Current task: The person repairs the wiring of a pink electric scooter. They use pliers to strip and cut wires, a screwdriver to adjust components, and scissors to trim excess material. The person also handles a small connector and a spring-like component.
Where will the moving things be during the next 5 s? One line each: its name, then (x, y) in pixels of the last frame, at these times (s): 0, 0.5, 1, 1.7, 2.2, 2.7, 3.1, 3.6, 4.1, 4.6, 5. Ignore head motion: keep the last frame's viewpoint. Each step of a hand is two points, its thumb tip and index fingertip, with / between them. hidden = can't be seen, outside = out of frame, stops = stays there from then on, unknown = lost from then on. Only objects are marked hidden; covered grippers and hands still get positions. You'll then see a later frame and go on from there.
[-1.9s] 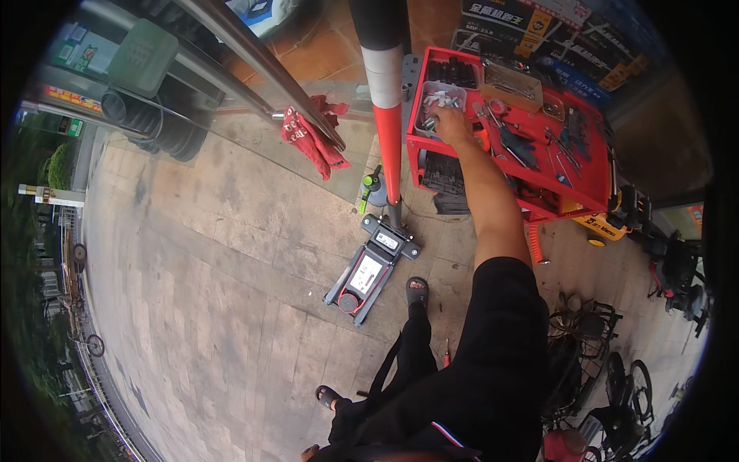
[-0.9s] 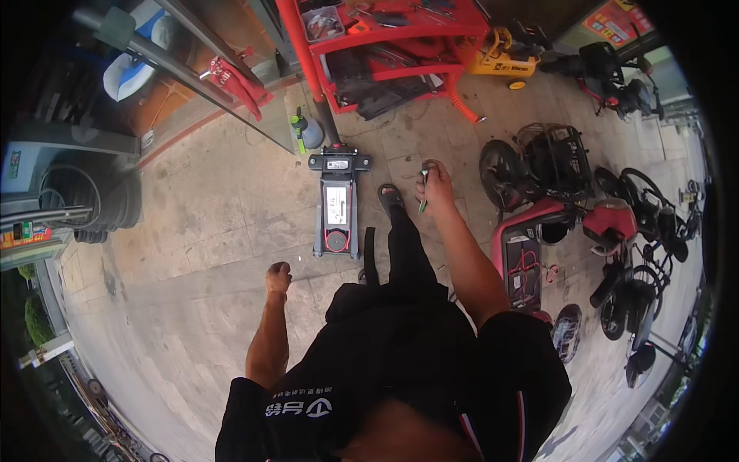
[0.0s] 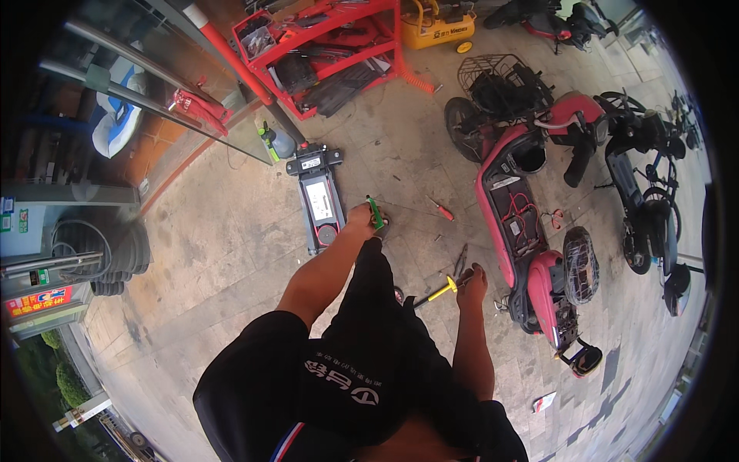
metal coil spring with long straight end: (466, 278) hidden hidden (516, 398) (522, 384) (562, 348) stops
small green hand tool: (375, 214) (283, 24) hidden hidden hidden hidden hidden hidden hidden hidden hidden
left hand: (368, 198)/(374, 199) (309, 75)/(311, 78) (409, 207)/(406, 208) (534, 312)/(532, 309) (561, 303)/(562, 299) (561, 295)/(564, 293) (562, 299)/(568, 298) (564, 307)/(559, 297) (561, 304)/(569, 293) (559, 318)/(565, 316) (565, 318)/(569, 316)
right hand: (477, 266)/(472, 262) (472, 289)/(471, 285) (483, 342)/(484, 339) (516, 393)/(515, 389) (521, 381)/(521, 378) (560, 344)/(564, 343) (559, 342)/(565, 344) (559, 340)/(564, 343) (560, 338)/(565, 342) (559, 349)/(564, 350) (562, 345)/(567, 346)

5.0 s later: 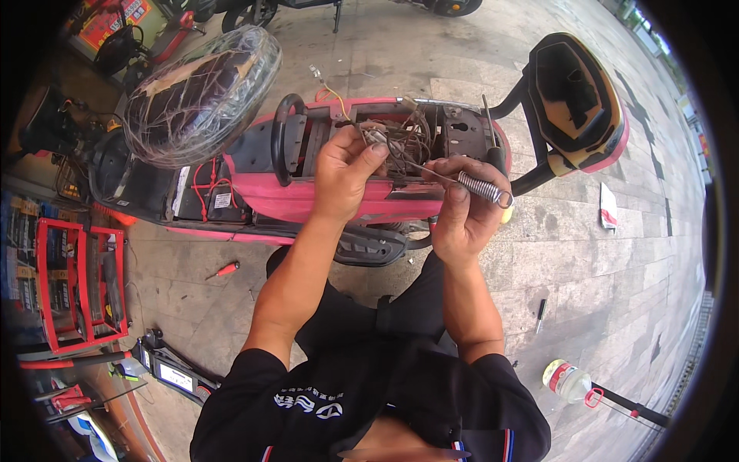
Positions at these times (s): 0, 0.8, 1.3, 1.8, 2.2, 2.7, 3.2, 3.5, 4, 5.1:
metal coil spring with long straight end: (478, 186) (449, 180) (449, 179) (458, 188) (460, 207) (448, 209) (447, 208) (470, 241) (493, 243) (482, 223)
white wire connector bundle with yellow lead: (374, 137) (355, 138) (358, 139) (361, 137) hidden hidden hidden (371, 141) stops
small beige wire connector with brass terminals: (409, 104) (409, 104) hidden hidden hidden hidden (448, 112) (425, 167) (427, 185) (423, 187)
left hand: (381, 146)/(382, 131) (341, 131)/(356, 131) (354, 144)/(358, 124) (346, 141)/(332, 117) (378, 142)/(381, 126) (412, 94)/(391, 87) (442, 115)/(452, 91) (425, 176)/(430, 152) (428, 193)/(432, 177) (417, 194)/(432, 179)
right hand: (454, 187)/(473, 166) (424, 179)/(441, 161) (426, 180)/(440, 163) (440, 190)/(453, 170) (438, 206)/(451, 191) (428, 206)/(433, 195) (426, 206)/(432, 197) (445, 242)/(460, 219) (467, 227)/(494, 219) (454, 212)/(472, 197)

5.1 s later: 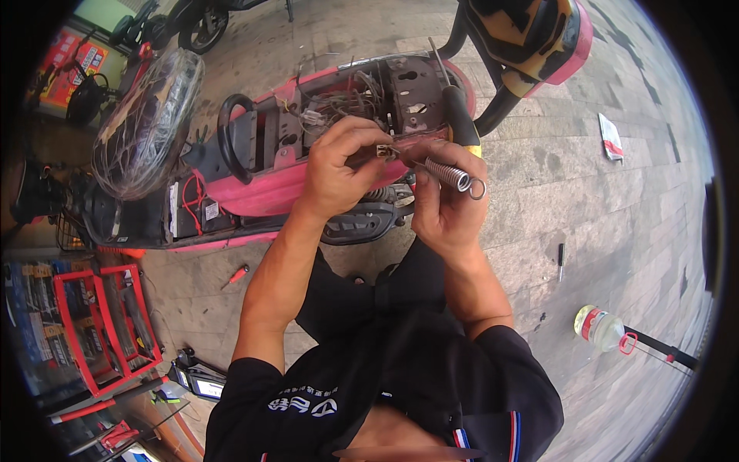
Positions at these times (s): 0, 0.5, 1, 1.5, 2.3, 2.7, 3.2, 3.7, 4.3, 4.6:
metal coil spring with long straight end: (447, 174) (451, 176) (445, 177) (435, 160) (379, 107) (326, 104) (281, 98) (270, 93) (273, 95) (288, 75)
small beige wire connector with brass terminals: (385, 150) (387, 155) (390, 156) (387, 156) hidden hidden (349, 131) (341, 124) (342, 126) hidden
left hand: (378, 159)/(387, 140) (378, 163)/(391, 143) (378, 163)/(395, 143) (379, 163)/(390, 146) (377, 153)/(380, 138) (378, 150)/(373, 132) (339, 124)/(342, 115) (329, 119)/(332, 110) (327, 115)/(335, 113) (336, 99)/(342, 117)
right hand: (414, 169)/(426, 148) (417, 170)/(432, 150) (417, 170)/(424, 152) (411, 158)/(413, 143) (384, 129)/(389, 112) (349, 122)/(354, 102) (375, 129)/(367, 109) (360, 133)/(361, 124) (364, 134)/(365, 127) (361, 133)/(367, 127)

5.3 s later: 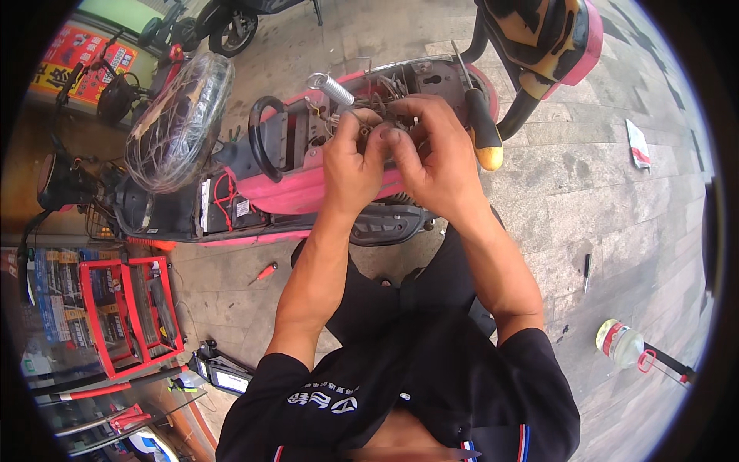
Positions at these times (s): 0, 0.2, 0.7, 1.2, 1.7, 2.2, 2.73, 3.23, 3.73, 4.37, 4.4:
metal coil spring with long straight end: (336, 90) (414, 127) (431, 147) (415, 150) (410, 134) (319, 101) (315, 93) (313, 86) (292, 100) (286, 108) (287, 108)
small beige wire connector with brass terminals: hidden hidden (387, 143) (379, 148) (377, 150) (371, 139) hidden hidden hidden hidden hidden
left hand: (388, 128)/(379, 126) (402, 147)/(393, 128) (391, 155)/(388, 130) (378, 156)/(377, 131) (374, 153)/(372, 133) (367, 141)/(367, 129) (376, 126)/(375, 128) (370, 117)/(372, 143) (364, 118)/(368, 137) stops
right hand: (392, 136)/(393, 108) (388, 136)/(385, 116) (402, 146)/(405, 135) (383, 147)/(388, 139) (381, 138)/(388, 136) (389, 138)/(381, 111) (380, 135)/(383, 132) stops

